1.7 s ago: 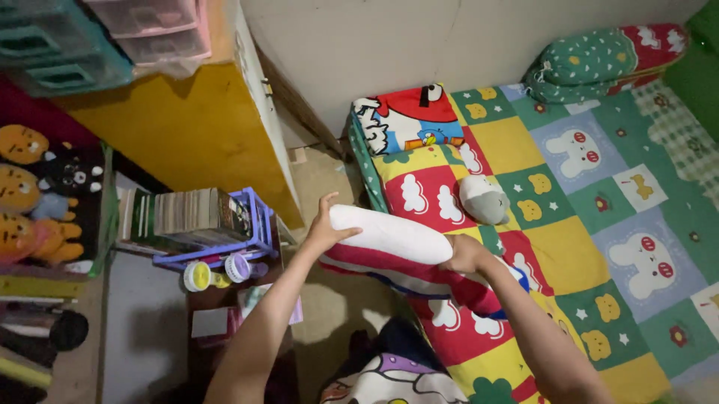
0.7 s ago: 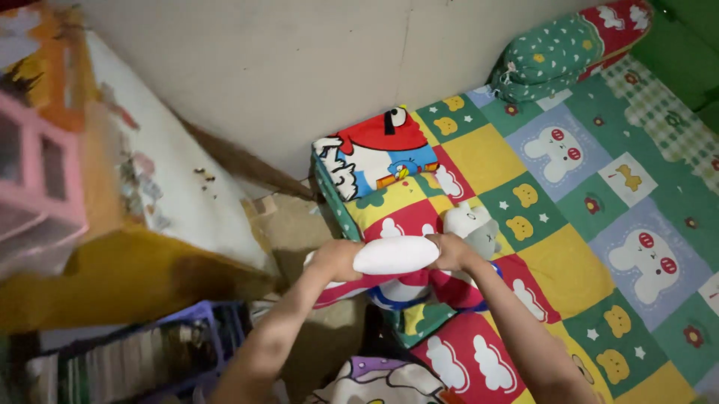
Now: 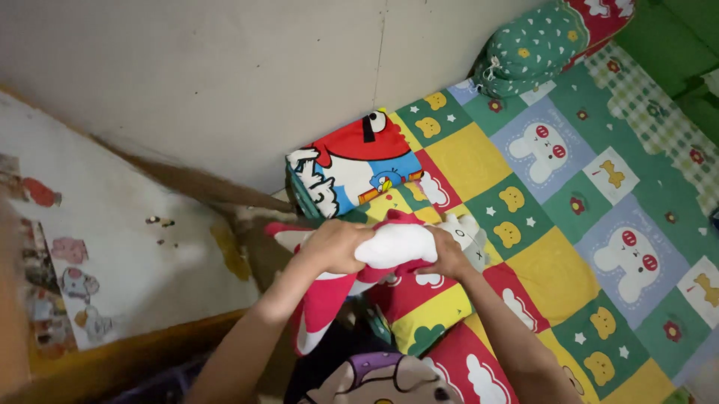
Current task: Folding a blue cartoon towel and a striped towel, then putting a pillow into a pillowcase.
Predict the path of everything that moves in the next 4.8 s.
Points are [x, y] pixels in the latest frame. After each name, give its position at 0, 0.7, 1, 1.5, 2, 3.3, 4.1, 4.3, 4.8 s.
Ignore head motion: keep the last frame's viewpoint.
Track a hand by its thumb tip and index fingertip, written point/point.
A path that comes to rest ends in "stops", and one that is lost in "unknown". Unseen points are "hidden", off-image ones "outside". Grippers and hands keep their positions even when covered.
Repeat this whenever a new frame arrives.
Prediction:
red and white striped towel: [365, 260] [380, 207] [365, 207] [372, 230] [368, 258] [417, 232] [387, 209] [404, 211] [420, 207]
left hand: [358, 263]/[368, 245] [368, 208]/[358, 197] [394, 180]/[380, 178] [384, 168]/[378, 178] [340, 231]/[345, 216] [316, 142]/[329, 133] [364, 147]/[358, 151] [396, 194]/[389, 194] [407, 232]/[407, 202]
right hand: [417, 275]/[422, 228] [440, 210]/[458, 189] [387, 261]/[395, 225] [390, 235]/[391, 230] [392, 234]/[397, 234] [524, 278]/[531, 270] [476, 228]/[456, 238] [459, 211]/[427, 217] [462, 213]/[430, 200]

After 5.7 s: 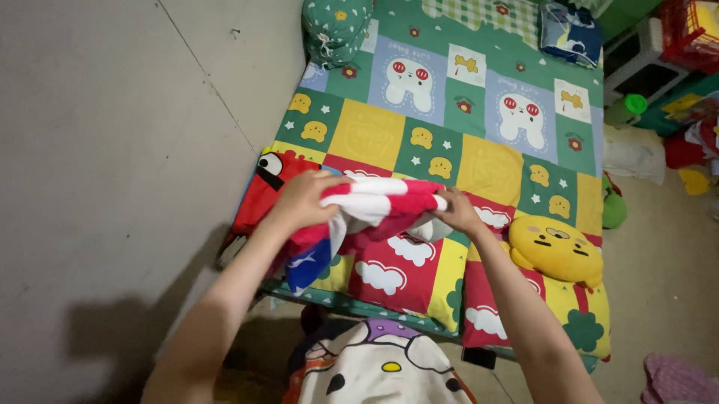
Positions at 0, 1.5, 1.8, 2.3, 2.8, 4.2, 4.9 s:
red and white striped towel: [365, 213] [342, 202] [332, 198] [343, 208] [322, 206] [287, 188] [279, 216]
left hand: [335, 207]/[351, 180] [262, 198]/[276, 172] [258, 198]/[269, 169] [287, 204]/[298, 181] [246, 203]/[257, 178] [241, 215]/[244, 208] [203, 298]/[199, 290]
right hand: [430, 214]/[433, 200] [406, 195]/[417, 182] [396, 189]/[404, 178] [377, 193]/[382, 179] [374, 206]/[379, 189] [344, 253]/[351, 242] [321, 338]/[305, 334]

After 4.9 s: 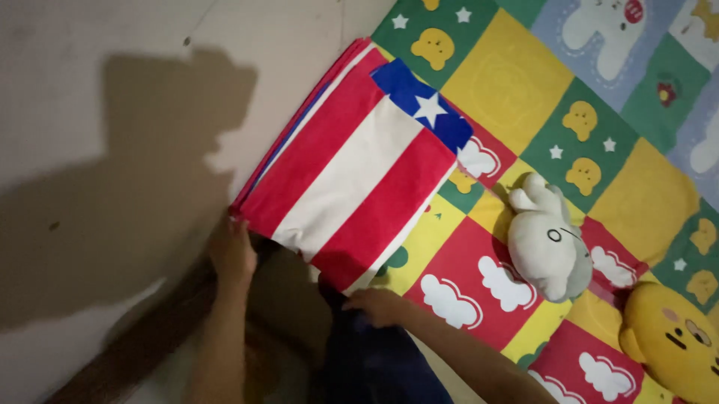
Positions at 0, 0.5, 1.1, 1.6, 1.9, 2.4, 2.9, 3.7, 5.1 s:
red and white striped towel: [351, 168] [366, 151] stops
left hand: [247, 238]/[244, 227] [356, 221]/[334, 203] [361, 226]/[338, 210] [370, 197]/[354, 177] [369, 197]/[352, 178] [353, 204]/[335, 182] [322, 193]/[296, 175] [324, 189]/[299, 174] [349, 230]/[324, 211]
right hand: [361, 320]/[345, 308] [387, 224]/[389, 201] [387, 225]/[384, 204] [431, 164]/[430, 144] [421, 162]/[438, 130] [426, 148]/[435, 133] [421, 125]/[420, 106] [343, 135]/[330, 119] [525, 209]/[535, 194]

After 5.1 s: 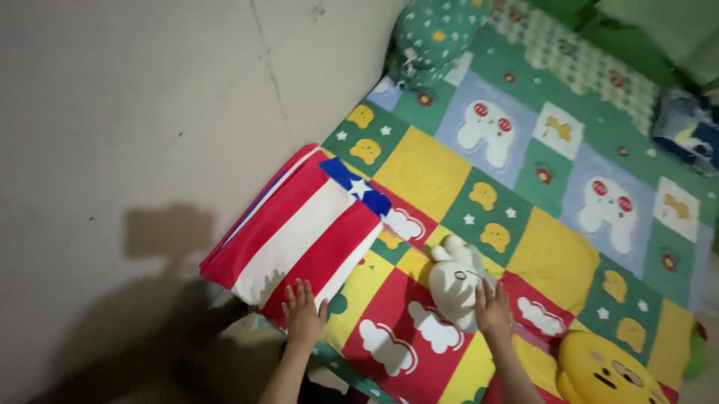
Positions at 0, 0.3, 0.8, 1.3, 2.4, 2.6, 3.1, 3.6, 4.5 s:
left hand: [326, 299]/[305, 280] [344, 291]/[324, 269] [362, 300]/[344, 270] [397, 341]/[387, 302] outside outside outside outside outside
right hand: [477, 288]/[485, 279] [491, 331]/[506, 312] [506, 389]/[525, 369] outside outside outside outside outside outside

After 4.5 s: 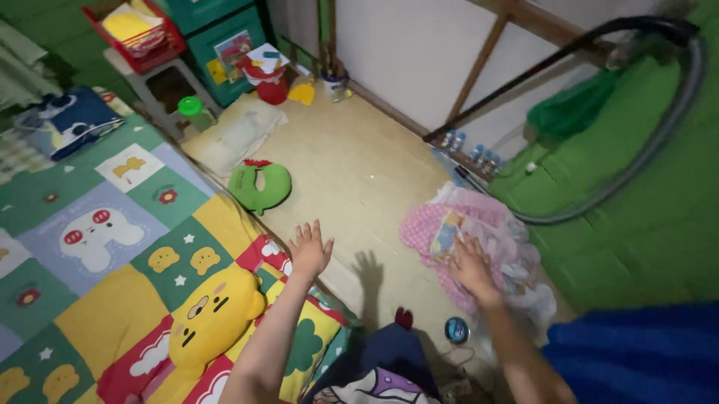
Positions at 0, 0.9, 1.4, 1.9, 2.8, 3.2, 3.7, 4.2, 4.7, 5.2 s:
left hand: [332, 240]/[315, 222] [312, 184]/[292, 177] [265, 167]/[246, 164] [217, 166]/[195, 165] [199, 131]/[181, 137] [191, 135]/[172, 140] [174, 124]/[157, 128] [182, 114]/[169, 125] [199, 107]/[186, 117] [212, 112]/[201, 122]
right hand: [449, 259]/[453, 237] [402, 169]/[398, 154] [349, 136]/[346, 123] [295, 121]/[290, 111] [255, 90]/[250, 86] [247, 89]/[243, 86] [224, 92]/[219, 89] [216, 73]/[207, 73] [224, 78]/[213, 80] [240, 92]/[231, 93]

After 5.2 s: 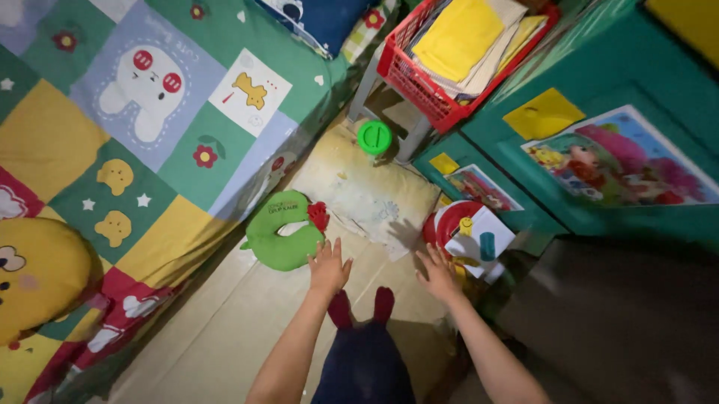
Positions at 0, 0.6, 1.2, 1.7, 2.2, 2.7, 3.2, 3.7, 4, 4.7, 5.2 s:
pale yellow and white pillow: [362, 192] [362, 192] [358, 234] [359, 236] [359, 245] [356, 246] [319, 260] [328, 269] [325, 293] [192, 339] outside
left hand: [351, 261]/[336, 240] [346, 265]/[335, 248] [343, 261]/[330, 254] [348, 251]/[328, 259] [349, 251]/[340, 259] [359, 257]/[353, 260] [351, 282]/[343, 285] [318, 326]/[317, 310] [302, 363]/[299, 341] outside outside
right hand: [416, 272]/[416, 252] [401, 261]/[402, 245] [398, 232]/[406, 214] [395, 245]/[411, 223] [388, 258]/[406, 234] [396, 258]/[406, 241] [403, 272]/[412, 256] [406, 248]/[424, 232] [373, 269]/[383, 254] [222, 308]/[238, 291] outside/[75, 392]

